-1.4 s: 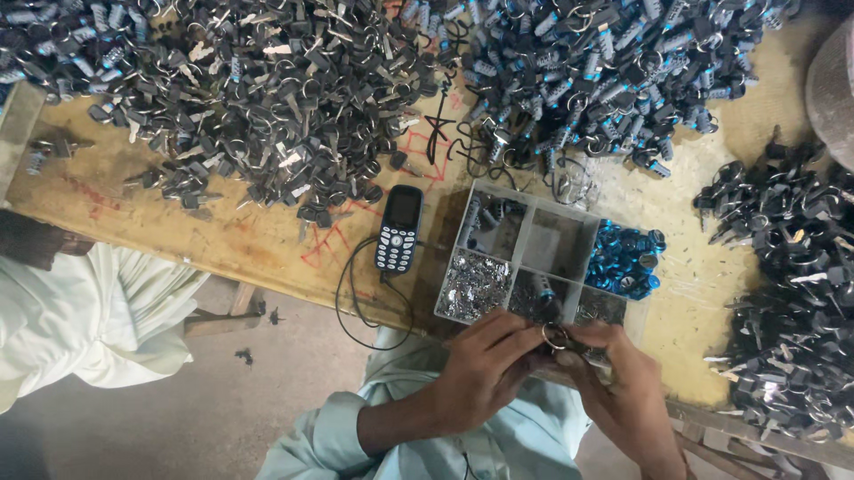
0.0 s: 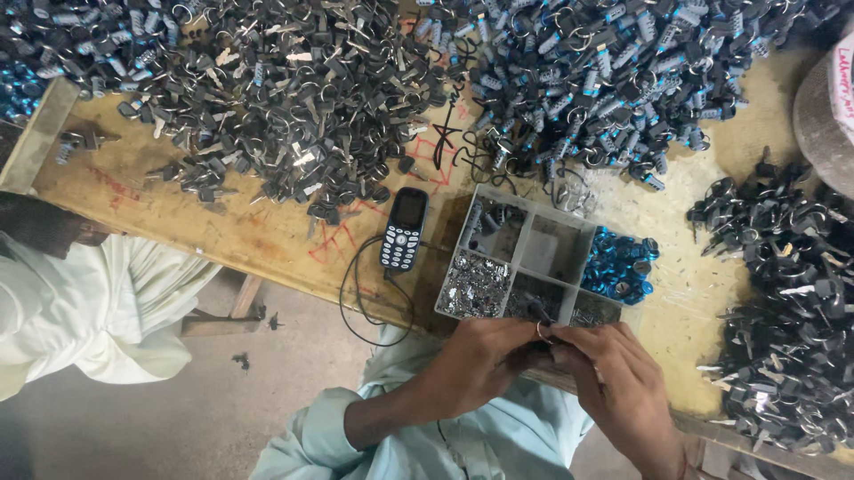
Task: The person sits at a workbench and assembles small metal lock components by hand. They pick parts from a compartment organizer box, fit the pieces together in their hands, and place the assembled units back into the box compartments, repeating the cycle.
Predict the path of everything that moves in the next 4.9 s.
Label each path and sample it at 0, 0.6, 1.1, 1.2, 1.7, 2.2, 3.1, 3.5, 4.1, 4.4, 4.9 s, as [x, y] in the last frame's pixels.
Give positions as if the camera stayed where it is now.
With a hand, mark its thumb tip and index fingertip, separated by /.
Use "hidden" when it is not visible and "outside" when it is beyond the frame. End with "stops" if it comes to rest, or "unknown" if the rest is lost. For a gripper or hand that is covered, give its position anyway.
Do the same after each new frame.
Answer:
blue-capped lock cylinders with black keys on a ring: [544, 331] [578, 328] [577, 338] [580, 341] [579, 332] hidden hidden hidden hidden hidden hidden
small silver lock wafer: hidden hidden hidden hidden hidden hidden hidden [484, 299] [556, 334] [544, 331] [522, 337]
left hand: [539, 358]/[544, 342] [559, 368]/[573, 330] [562, 370]/[572, 337] [563, 369]/[571, 334] [564, 355]/[570, 334] [495, 320]/[486, 312] [485, 308]/[481, 302] [481, 310]/[480, 300] [543, 332]/[553, 319] [535, 334]/[535, 324] [525, 337]/[526, 332]
right hand: [561, 351]/[565, 334] [596, 341]/[611, 330] [602, 355]/[615, 345] [602, 358]/[619, 345] [563, 367]/[604, 314] [644, 297]/[695, 244] [529, 327]/[538, 318] [534, 327]/[538, 316] [561, 335]/[547, 336] [555, 335]/[558, 324] [578, 350]/[590, 344]

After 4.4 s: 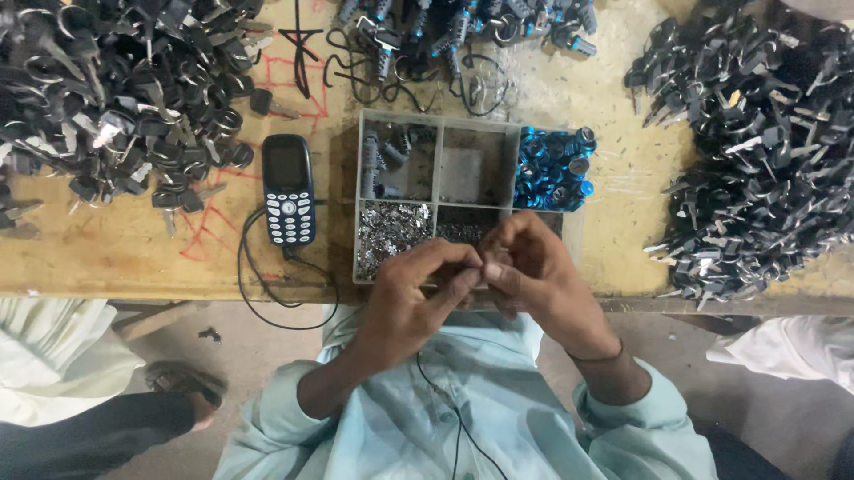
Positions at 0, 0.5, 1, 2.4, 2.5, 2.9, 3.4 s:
small silver lock wafer: [480, 268] [460, 276] [494, 282] hidden hidden hidden hidden
gray lock barrel: hidden hidden hidden hidden [483, 270] [483, 287] [481, 292]
left hand: [471, 276]/[468, 264] [463, 275]/[464, 269] [489, 287]/[490, 277] [437, 286]/[442, 281] [445, 296]/[449, 289] [466, 299]/[461, 296] [470, 301]/[465, 297]
right hand: [493, 268]/[495, 254] [524, 266]/[535, 257] [519, 285]/[527, 273] [480, 257]/[453, 230] [487, 282]/[471, 235] [504, 278]/[482, 264] [517, 305]/[491, 284]

